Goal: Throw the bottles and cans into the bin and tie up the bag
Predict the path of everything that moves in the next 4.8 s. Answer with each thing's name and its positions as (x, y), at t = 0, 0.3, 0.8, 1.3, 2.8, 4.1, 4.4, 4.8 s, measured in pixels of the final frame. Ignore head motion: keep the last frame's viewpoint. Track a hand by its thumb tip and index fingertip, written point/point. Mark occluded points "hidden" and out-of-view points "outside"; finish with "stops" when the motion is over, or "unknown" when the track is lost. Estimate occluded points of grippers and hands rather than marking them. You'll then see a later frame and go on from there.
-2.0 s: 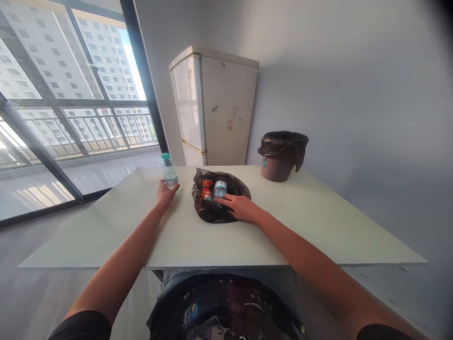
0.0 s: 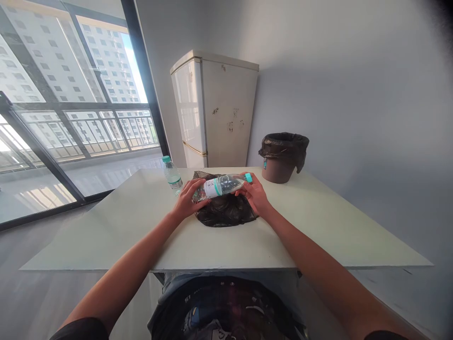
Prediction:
clear plastic bottle with teal cap: (222, 186) (222, 189) (223, 191) (217, 198) (160, 193) stops
orange soda can: (207, 186) (207, 186) (207, 186) (207, 186) (207, 186) (230, 195) (249, 186) (263, 173)
black plastic bag: (225, 206) (225, 206) (225, 206) (225, 206) (242, 202) (244, 206) (252, 197) (262, 192)
left hand: (209, 200)/(206, 181) (211, 202)/(209, 183) (212, 205)/(211, 184) (216, 207)/(214, 185) (172, 189)/(144, 178) (170, 189)/(147, 177) (159, 187)/(142, 176) (155, 190)/(140, 178)
right hand: (243, 181)/(241, 178) (242, 182)/(240, 179) (241, 186)/(236, 180) (227, 199)/(221, 189) (238, 209)/(229, 213) (230, 207)/(225, 191) (247, 198)/(246, 184) (258, 182)/(263, 169)

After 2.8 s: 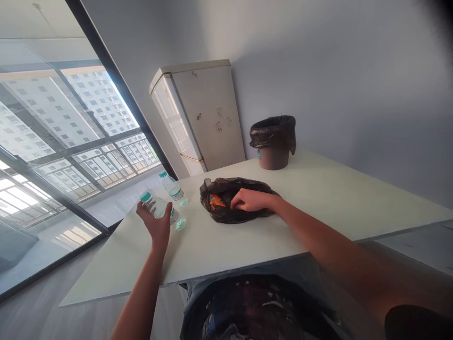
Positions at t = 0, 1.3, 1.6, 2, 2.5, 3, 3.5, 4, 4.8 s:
orange soda can: (217, 201) (229, 195) (246, 182) (255, 166) (246, 171) (228, 188) (206, 183) (207, 185) (209, 188)
black plastic bag: (237, 200) (242, 203) (250, 192) (255, 186) (259, 191) stops
left hand: (172, 204)/(144, 200) (170, 204)/(147, 198) (158, 205)/(141, 199) (155, 209)/(138, 202) (168, 212)/(165, 207) (235, 199)/(228, 181) (211, 187)/(201, 181) unknown
right hand: (239, 207)/(232, 213) (233, 207)/(225, 192) (248, 193)/(244, 180) (253, 175)/(255, 161) (241, 169)/(248, 161) (232, 185)/(234, 174) (259, 194)/(260, 193) (238, 198)/(240, 201) (237, 191)/(236, 188)

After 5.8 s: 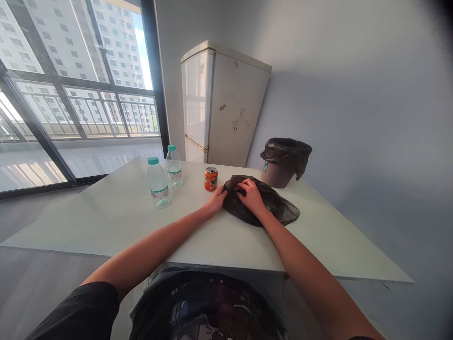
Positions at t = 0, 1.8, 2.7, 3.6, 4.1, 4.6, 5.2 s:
orange soda can: hidden hidden (251, 184) (249, 194) (242, 196) (239, 195) (238, 195)
left hand: (231, 189)/(231, 192) (231, 190)/(232, 192) (232, 189)/(232, 192) (227, 188)/(224, 188) (243, 203)/(243, 182) stops
right hand: (239, 193)/(235, 187) (243, 187)/(240, 188) (258, 180)/(257, 180) (262, 188)/(261, 186) (254, 190)/(253, 187) (248, 188)/(248, 185) (247, 187)/(245, 184)

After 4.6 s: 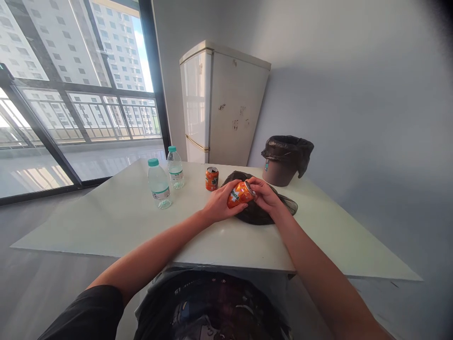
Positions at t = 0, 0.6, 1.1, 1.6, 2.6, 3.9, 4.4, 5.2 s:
orange soda can: (240, 195) (239, 194) (237, 191) (225, 186) (212, 179) stops
left hand: (246, 205)/(241, 181) (246, 205)/(241, 182) (243, 198)/(238, 182) (227, 179)/(228, 178) (215, 172)/(214, 172) (208, 165)/(217, 170) (209, 166)/(217, 170) (213, 171)/(213, 171)
right hand: (249, 187)/(248, 184) (247, 186)/(246, 183) (248, 182)/(243, 183) (245, 182)/(246, 187) (242, 185)/(245, 189) stops

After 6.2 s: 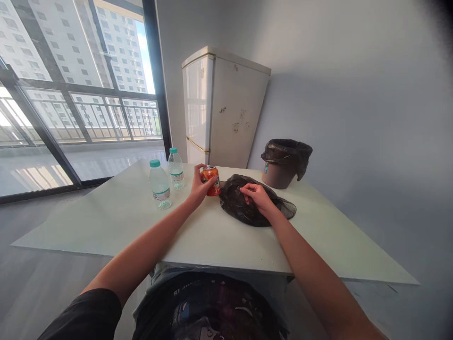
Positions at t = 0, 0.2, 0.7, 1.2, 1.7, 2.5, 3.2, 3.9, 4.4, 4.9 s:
orange soda can: (211, 181) (211, 182) (213, 185) (208, 200) (208, 201) (207, 201) (211, 203) stops
left hand: (217, 176)/(207, 168) (218, 179)/(209, 168) (220, 183)/(218, 172) (212, 205)/(223, 191) (210, 205)/(219, 192) (212, 204)/(219, 191) (211, 177)/(215, 175) (218, 183)/(215, 187) (230, 193)/(228, 196) (221, 193)/(227, 189)
right hand: (239, 189)/(243, 193) (239, 190)/(243, 193) (239, 190)/(243, 194) (239, 189)/(243, 194) (239, 189)/(243, 194) (247, 183)/(249, 188) (254, 188)/(252, 187) (252, 190)/(253, 189) (270, 178)/(269, 177) (282, 172)/(271, 173)

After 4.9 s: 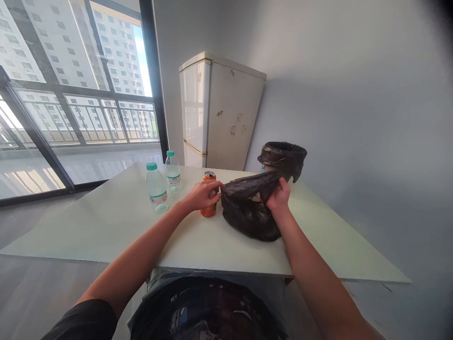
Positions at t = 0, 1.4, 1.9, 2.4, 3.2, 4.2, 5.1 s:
black plastic bag: (251, 206) (245, 194) (244, 210) (244, 228) (242, 239) (237, 241) (235, 244)
left hand: (219, 196)/(224, 191) (237, 147)/(236, 144) (235, 173)/(224, 174) (244, 184)/(252, 183) (261, 201)/(253, 184) (256, 207)/(253, 187) (247, 202)/(249, 205)
right hand: (278, 174)/(267, 175) (282, 240)/(262, 230) (288, 184)/(278, 177) (270, 187)/(273, 189) (260, 196)/(262, 195) (250, 196)/(248, 195) (233, 200)/(247, 200)

